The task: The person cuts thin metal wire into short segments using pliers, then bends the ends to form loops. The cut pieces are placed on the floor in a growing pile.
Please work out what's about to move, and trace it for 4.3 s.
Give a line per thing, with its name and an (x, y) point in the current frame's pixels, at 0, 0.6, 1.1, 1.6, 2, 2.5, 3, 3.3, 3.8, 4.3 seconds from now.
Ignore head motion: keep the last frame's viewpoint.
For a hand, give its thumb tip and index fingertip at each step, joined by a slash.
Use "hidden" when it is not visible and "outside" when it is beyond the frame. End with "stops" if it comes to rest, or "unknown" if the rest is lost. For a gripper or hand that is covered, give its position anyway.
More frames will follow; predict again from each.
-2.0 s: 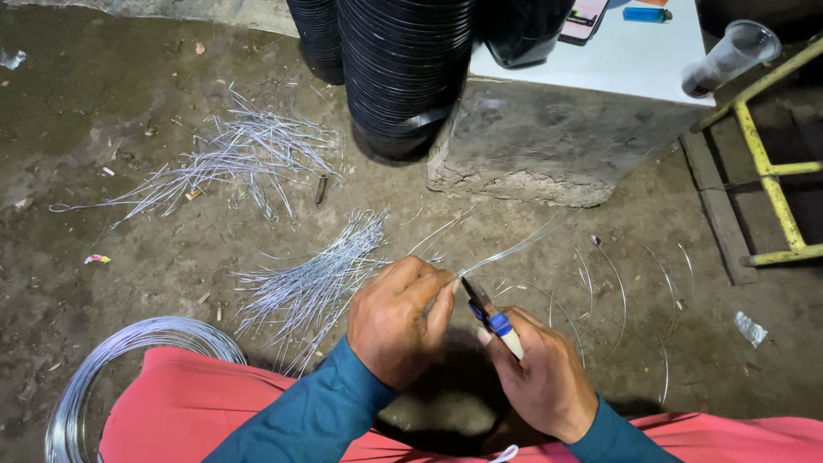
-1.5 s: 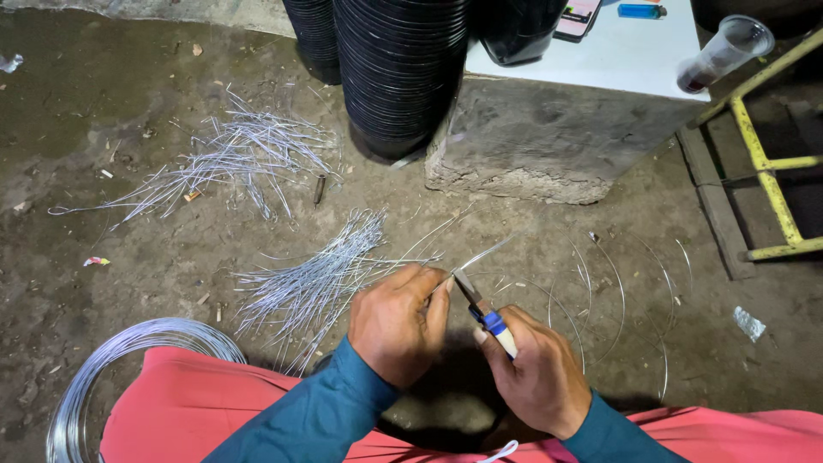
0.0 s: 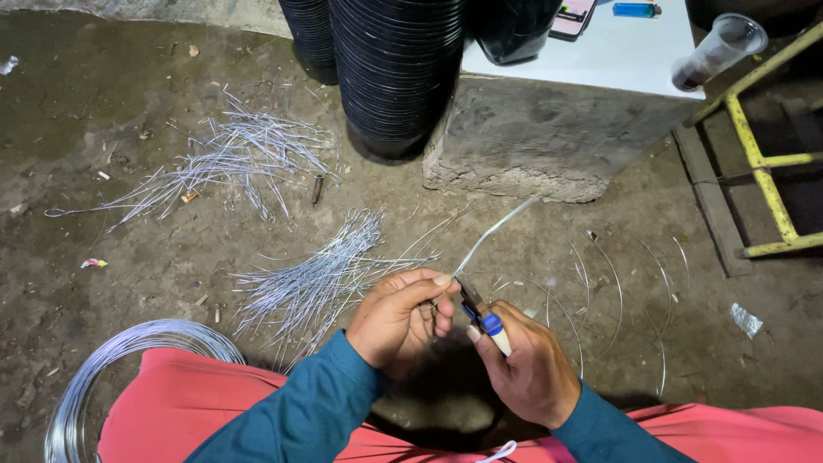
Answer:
blue and cream handled pliers: (481, 318) (482, 309) (481, 310) (478, 314) (476, 316) (479, 318) (478, 317) (480, 317) (480, 316) (501, 292)
looped bunch of silver wire: (460, 268) (459, 261) (459, 263) (460, 265) (460, 265) (461, 265) (461, 266) (461, 265) (462, 264) (478, 272)
left hand: (440, 280)/(452, 287) (446, 290)/(443, 263) (443, 298)/(442, 273) (444, 293)/(445, 283) (446, 289)/(446, 286) (446, 286)/(455, 293) (441, 283)/(455, 290) (440, 284)/(454, 288) (441, 283)/(455, 289) (460, 292)/(478, 294)
right hand: (475, 331)/(483, 329) (478, 327)/(486, 321) (476, 332)/(488, 327) (474, 333)/(484, 329) (471, 336)/(469, 318) (470, 332)/(476, 327) (469, 331)/(476, 327) (471, 330)/(476, 326) (474, 330)/(478, 324) (493, 310)/(478, 304)

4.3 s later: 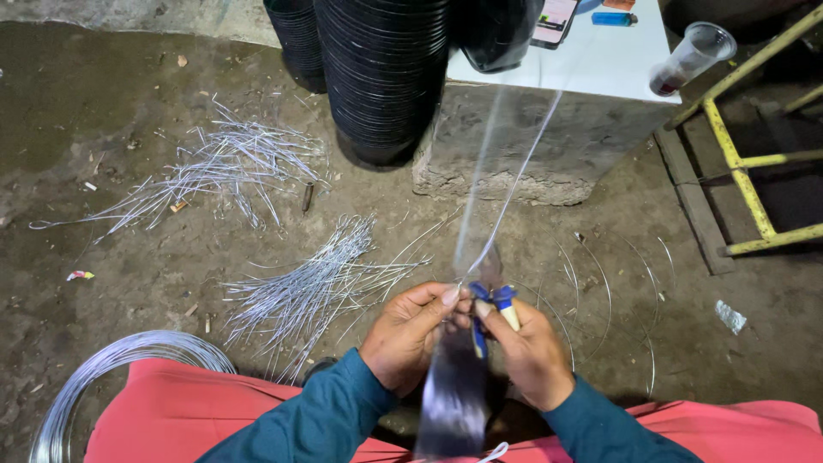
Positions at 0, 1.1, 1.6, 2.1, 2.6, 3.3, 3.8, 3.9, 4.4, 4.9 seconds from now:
blue and cream handled pliers: (490, 295) (483, 307) (470, 336) (431, 392) (471, 321) (471, 315) (484, 326) (482, 328) (473, 306) (468, 302)
looped bunch of silver wire: (467, 275) (446, 263) (405, 237) (310, 186) (392, 215) (438, 270) (428, 262) (428, 262) (432, 262) (442, 278)
left hand: (450, 295)/(468, 296) (450, 296)/(459, 299) (413, 255)/(420, 253) (315, 191)/(326, 186) (389, 221)/(396, 230) (433, 278)/(438, 281) (421, 270)/(426, 271) (421, 270)/(425, 271) (423, 270)/(428, 270) (437, 284)/(440, 290)
right hand: (483, 313)/(468, 306) (463, 334)/(464, 325) (454, 349)/(470, 348) (440, 406)/(437, 390) (464, 333)/(453, 335) (465, 334)/(468, 343) (485, 326)/(458, 315) (472, 327)/(464, 339) (467, 320)/(469, 321) (463, 320)/(474, 334)

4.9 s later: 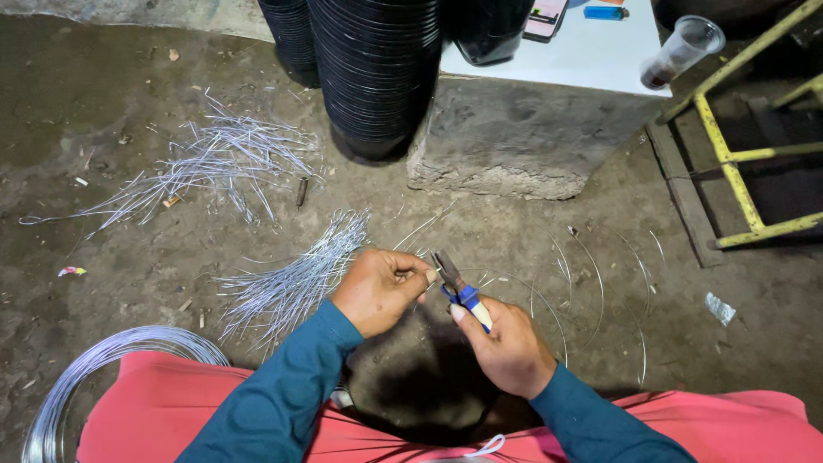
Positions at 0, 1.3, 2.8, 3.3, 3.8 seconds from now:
blue and cream handled pliers: (462, 295) (471, 295) (470, 293) (499, 262) (507, 256)
looped bunch of silver wire: (436, 271) (444, 274) (443, 270) (463, 296) (463, 292)
left hand: (431, 277)/(434, 283) (437, 283)/(441, 285) (439, 280)/(442, 280) (452, 306)/(457, 297) (452, 303)/(457, 299)
right hand: (457, 313)/(468, 327) (469, 310)/(471, 305) (465, 310)/(470, 323) (467, 288)/(488, 296) (480, 285)/(485, 280)

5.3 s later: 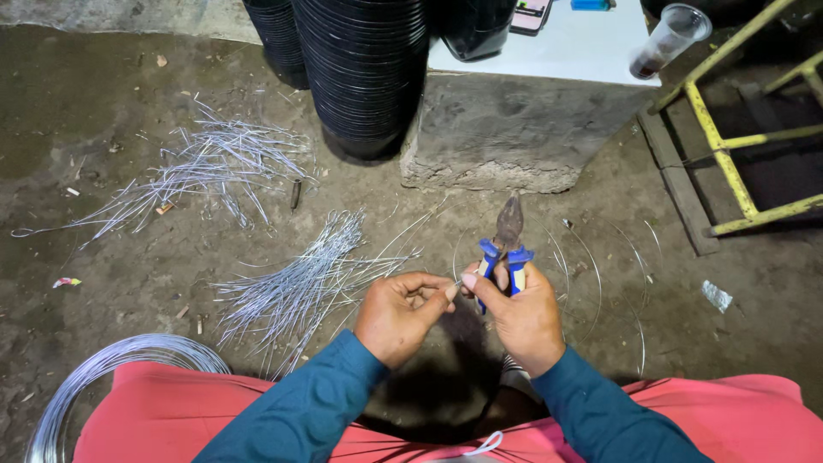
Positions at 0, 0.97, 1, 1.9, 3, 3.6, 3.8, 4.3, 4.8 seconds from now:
blue and cream handled pliers: (507, 252) (466, 296) (466, 296) (465, 297) (463, 315) (474, 368) (471, 376) stops
looped bunch of silver wire: (457, 286) (431, 256) (432, 256) (431, 257) hidden hidden hidden hidden hidden
short curved wire piece: hidden hidden hidden hidden (513, 272) (513, 272) (513, 272) (484, 276) (456, 272)
left hand: (450, 293)/(454, 291) (421, 269)/(426, 267) (421, 269)/(426, 267) (423, 271)/(428, 270) (193, 167)/(175, 136) (345, 257)/(345, 225) (362, 275)/(361, 254) (400, 282)/(407, 263) (410, 251)/(417, 248)
right hand: (471, 278)/(497, 286) (463, 310)/(474, 315) (462, 310)/(474, 314) (463, 308)/(476, 310) (471, 331)/(483, 329) (470, 369)/(478, 363) (468, 309)/(471, 310) (460, 292)/(456, 280) (461, 285)/(460, 279)

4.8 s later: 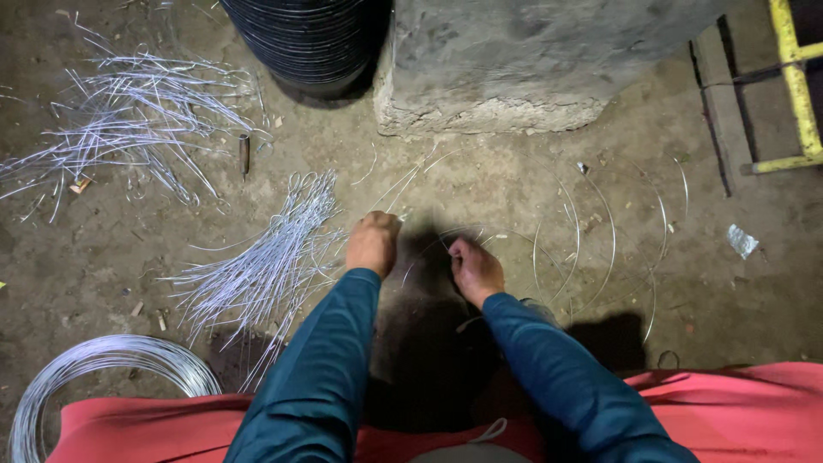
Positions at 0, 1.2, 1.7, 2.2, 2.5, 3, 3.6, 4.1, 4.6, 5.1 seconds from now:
looped bunch of silver wire: (396, 219) (293, 162) (305, 176) (305, 200) (436, 270) (531, 292) (559, 282) (555, 267) (573, 302) (496, 338)
short curved wire piece: (450, 237) (428, 136) (449, 152) (384, 190) (463, 223) hidden hidden hidden hidden hidden
left hand: (393, 227)/(401, 221) (296, 177)/(307, 161) (316, 198)/(333, 176) (312, 218)/(345, 195) (421, 297)/(457, 297) (470, 357)/(503, 345) (479, 393)/(525, 369) (475, 369)/(510, 348) (454, 392)/(494, 380) (493, 388)/(484, 341)
right hand: (456, 258)/(454, 250) (553, 256)/(532, 236) (558, 292)/(553, 267) (437, 400)/(430, 378) (480, 341)/(472, 289) (652, 200)/(613, 200) (703, 142)/(672, 150) (687, 142)/(657, 145) (722, 215)/(692, 213) (524, 314)/(518, 313)

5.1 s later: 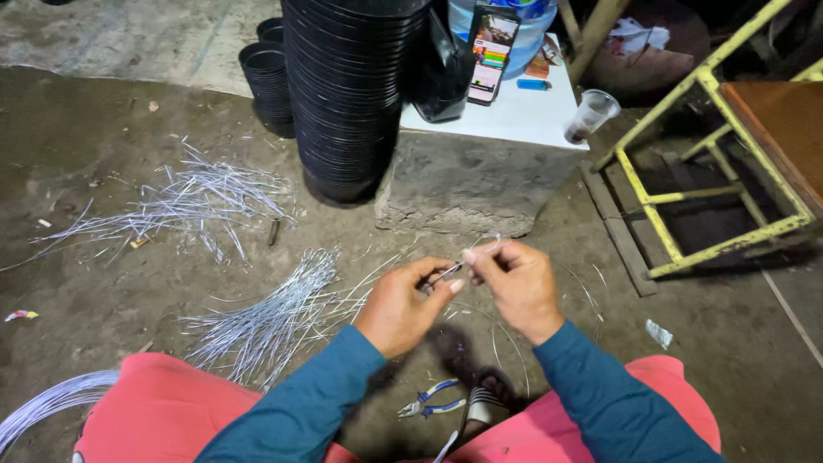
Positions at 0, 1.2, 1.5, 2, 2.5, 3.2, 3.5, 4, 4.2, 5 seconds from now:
looped bunch of silver wire: (455, 268) (459, 299) (458, 299) (458, 297) (449, 286) (458, 310) (451, 304) (443, 290) (453, 306) (443, 291)
short curved wire piece: hidden (489, 289) (483, 292) (492, 288) (459, 290) (476, 321) hidden hidden hidden hidden
left hand: (453, 288)/(448, 269) (449, 308)/(452, 296) (449, 308)/(452, 298) (450, 308)/(455, 301) (442, 297)/(443, 291) (446, 325)/(451, 313) (442, 312)/(444, 303) (435, 298)/(437, 287) (442, 314)/(445, 301) (434, 301)/(436, 289)
right hand: (471, 255)/(468, 260) (512, 287)/(483, 289) (495, 293)/(482, 289) (483, 294)/(475, 291) (468, 299)/(465, 290) (471, 304)/(471, 296) (460, 308)/(452, 305) (455, 310)/(456, 299) (462, 302)/(466, 295) (460, 306)/(459, 300)

